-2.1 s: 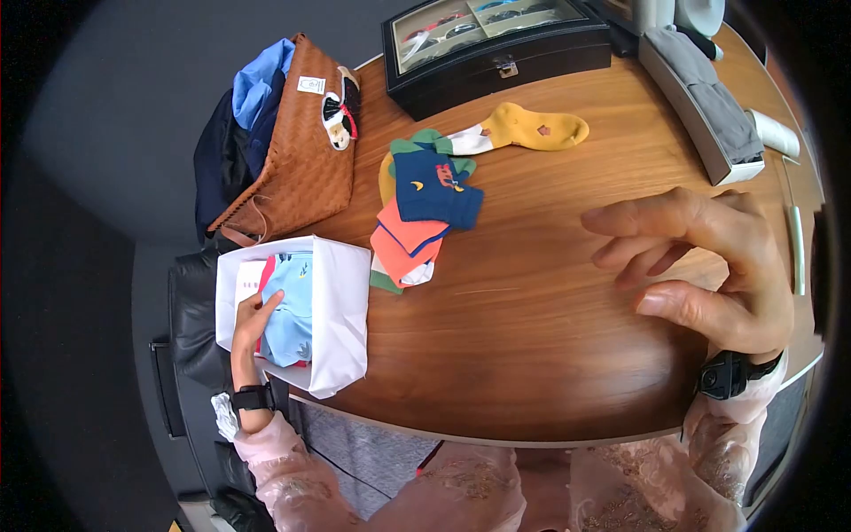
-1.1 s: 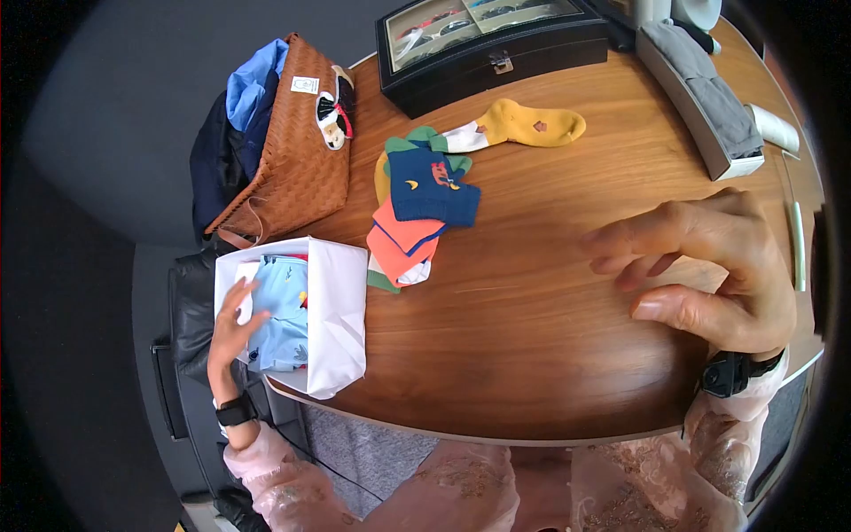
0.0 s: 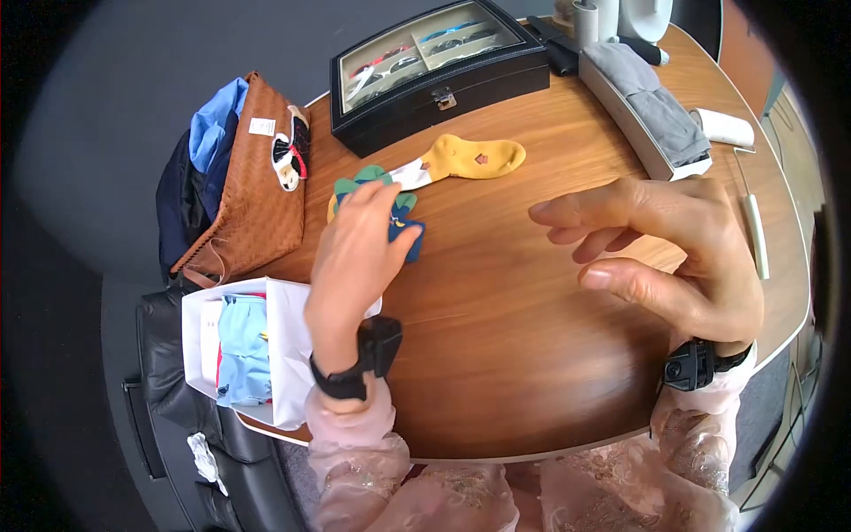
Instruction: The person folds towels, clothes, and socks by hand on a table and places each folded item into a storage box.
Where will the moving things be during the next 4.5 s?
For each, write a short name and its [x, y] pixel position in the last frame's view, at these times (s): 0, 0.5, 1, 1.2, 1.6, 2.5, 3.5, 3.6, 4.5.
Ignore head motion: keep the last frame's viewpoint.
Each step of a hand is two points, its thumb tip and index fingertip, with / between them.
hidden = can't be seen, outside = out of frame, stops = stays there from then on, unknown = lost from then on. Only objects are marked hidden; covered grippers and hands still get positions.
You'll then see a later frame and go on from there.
yellow sock with white and green cuff: [453, 157] [450, 157] [444, 178] [464, 163] [469, 168] stops
navy sock with green toe: [363, 193] [363, 193] [363, 193] [363, 193] [363, 193] [375, 166] [473, 247] stops
navy sock with green toe: [408, 234] [408, 234] [408, 234] [408, 234] [408, 234] [408, 234] [393, 226] [386, 203] [410, 218]
left hand: [408, 232]/[394, 188] [412, 187]/[408, 183] [405, 158]/[421, 165] [434, 162]/[446, 159] [365, 232]/[351, 206] [315, 179]/[333, 172] [381, 216]/[374, 201] [378, 182]/[379, 178] [403, 170]/[424, 171]
right hand: [592, 284]/[564, 212] [582, 264]/[561, 205] [576, 238]/[550, 166] [576, 242]/[551, 173] [580, 238]/[558, 182] [575, 250]/[556, 192] unknown

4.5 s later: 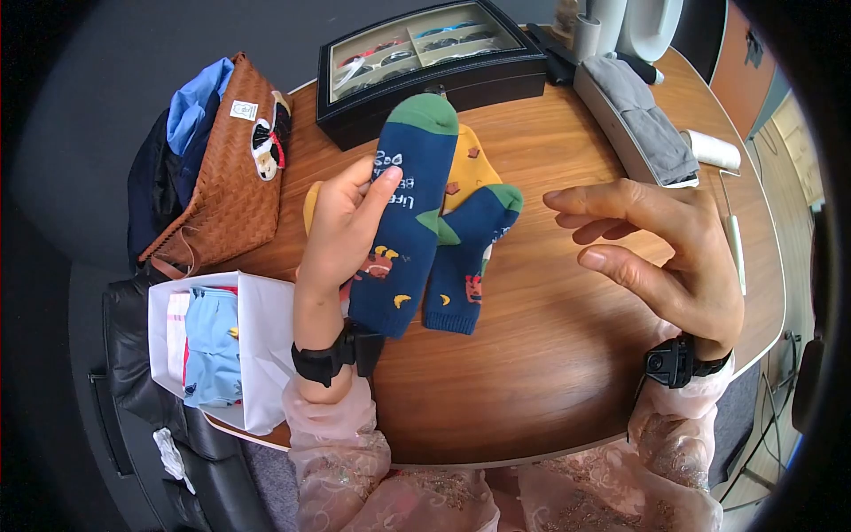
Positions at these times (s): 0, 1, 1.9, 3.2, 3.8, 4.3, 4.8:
navy sock with green toe: [467, 251] [467, 251] [507, 232] [574, 252] [598, 251] [557, 271] [161, 386]
navy sock with green toe: [404, 217] [479, 255] [504, 285] [576, 288] [603, 285] [559, 320] [147, 386]
left hand: [399, 166]/[420, 169] [467, 231]/[457, 220] [442, 291]/[434, 254] [555, 317]/[551, 291] [561, 341]/[541, 311] [531, 328]/[527, 278] [117, 363]/[121, 342]
right hand: [585, 263]/[570, 208] [586, 259]/[568, 206] [566, 299]/[556, 195] [618, 252]/[648, 194] [627, 271]/[661, 163] [608, 376]/[617, 222] [634, 309]/[602, 227]

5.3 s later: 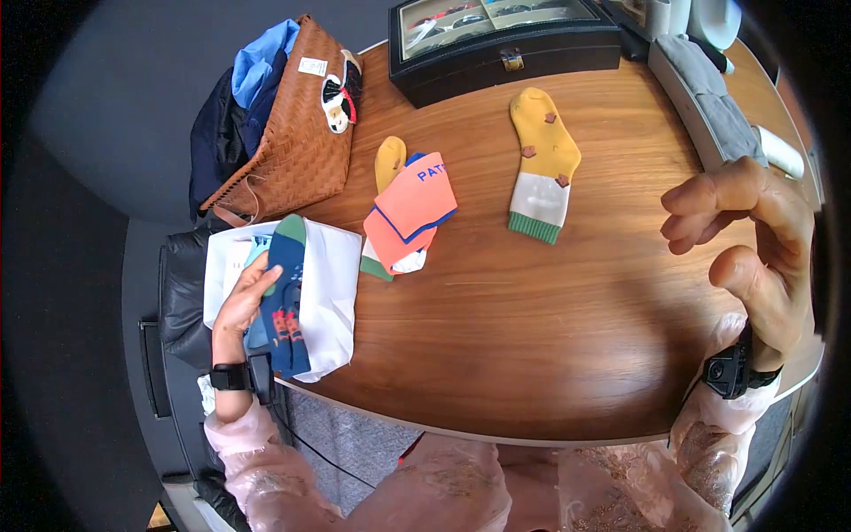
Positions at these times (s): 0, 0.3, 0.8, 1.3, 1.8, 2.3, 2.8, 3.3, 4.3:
navy sock with green toe: [291, 295] [304, 246] hidden hidden hidden hidden hidden hidden hidden
navy sock with green toe: [279, 298] [300, 254] hidden hidden hidden hidden hidden hidden hidden
coral and blue striped sock pair: [411, 211] [411, 211] [411, 211] [411, 211] [424, 205] [452, 187] [575, 213] [655, 189] [583, 236]
left hand: [279, 266]/[288, 251] [310, 276]/[314, 266] [325, 274]/[331, 262] [383, 316]/[371, 294] [412, 198]/[411, 169] [425, 165]/[417, 142] [553, 278]/[535, 136] [561, 258]/[561, 191] [577, 254]/[579, 246]
right hand: [727, 278]/[684, 195] [723, 285]/[698, 203] [702, 283]/[697, 209] [694, 264]/[685, 205] [722, 270]/[707, 211] [652, 243]/[647, 189] [586, 243]/[570, 173] [715, 163]/[716, 118] unknown

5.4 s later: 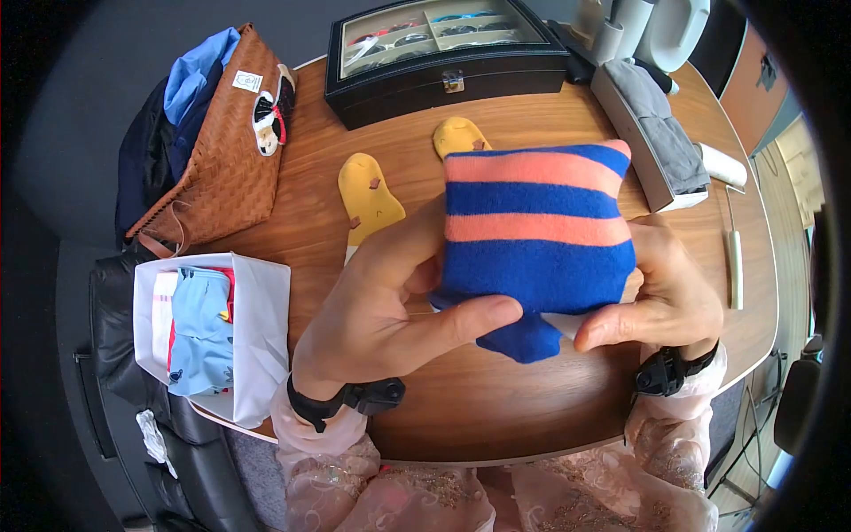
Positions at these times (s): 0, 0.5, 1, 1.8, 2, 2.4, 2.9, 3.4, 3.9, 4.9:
coral and blue striped sock pair: [535, 239] [590, 220] [592, 214] [588, 283] [536, 255] [463, 217] [474, 217] [550, 234] [497, 236] [354, 456]
left hand: [509, 318]/[508, 201] [531, 314]/[536, 249] [522, 305]/[513, 248] [502, 269]/[516, 241] [441, 235]/[461, 212] [359, 226]/[371, 176] [345, 284]/[360, 192] [406, 251]/[419, 169] [360, 218]/[385, 181] [210, 455]/[266, 341]
right hand: [574, 359]/[543, 248] [650, 233]/[618, 182] [652, 244]/[609, 210] [620, 437]/[614, 305] [599, 386]/[601, 322] [557, 329]/[539, 283] [620, 294]/[580, 244] [711, 248]/[651, 155] [636, 328]/[616, 281] [534, 310]/[518, 289]

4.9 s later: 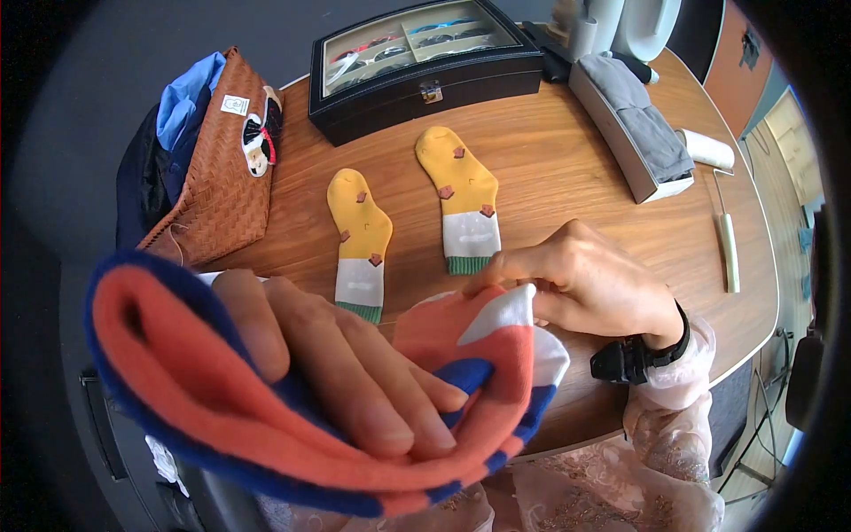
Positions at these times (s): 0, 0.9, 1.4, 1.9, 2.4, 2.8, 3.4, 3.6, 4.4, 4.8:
coral and blue striped sock pair: [332, 446] [396, 446] [418, 281] [416, 237] [476, 210] [489, 203] [482, 214] [487, 232] [504, 249] [151, 344]
left hand: [201, 438]/[233, 326] [186, 476]/[210, 429] [363, 368]/[435, 314] [404, 287]/[386, 251] [407, 230]/[420, 185] [414, 235]/[424, 206] [484, 250]/[487, 204] [498, 264]/[507, 222] [490, 291]/[470, 210] [177, 346]/[159, 305]
right hand: [512, 307]/[495, 289] [512, 341]/[467, 334] [522, 271]/[464, 246] [532, 279]/[467, 229] [543, 236]/[500, 231] [560, 185]/[509, 203] [530, 202]/[505, 146] [515, 221]/[484, 178] [543, 219]/[541, 112] [618, 159]/[583, 97]

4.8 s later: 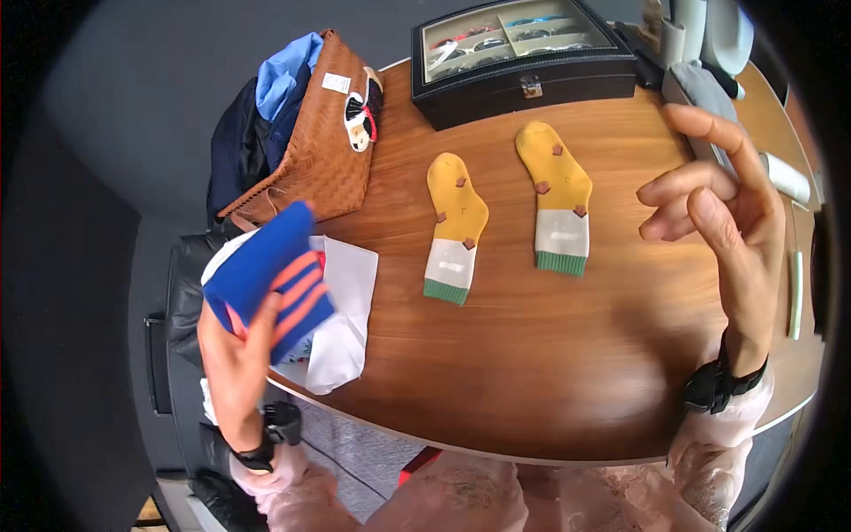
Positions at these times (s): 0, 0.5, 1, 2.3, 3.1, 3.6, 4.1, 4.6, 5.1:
yellow sock with white and green cuff: [560, 196] [560, 196] [560, 196] [560, 196] [560, 196] [560, 196] [613, 219] [718, 198] [735, 240]
yellow sock with white and green cuff: [457, 226] [457, 226] [457, 226] [464, 222] [480, 216] [553, 194] [556, 199] [537, 186] [605, 230]
coral and blue striped sock pair: [270, 283] [313, 297] [320, 304] [343, 310] stops
left hand: [267, 297]/[255, 258] [312, 296]/[308, 284] [340, 325]/[330, 294] [466, 215]/[450, 215] [478, 191]/[478, 192] [548, 187]/[538, 176] [553, 206]/[538, 201] [522, 186]/[536, 137] [592, 217]/[556, 129]
right hand: [698, 177]/[672, 112] [673, 230]/[651, 155] [680, 265]/[655, 193] [710, 269]/[688, 194] [699, 259]/[681, 202] [721, 271]/[704, 221] [691, 253]/[674, 222] [677, 209]/[667, 129] [669, 225]/[659, 184]

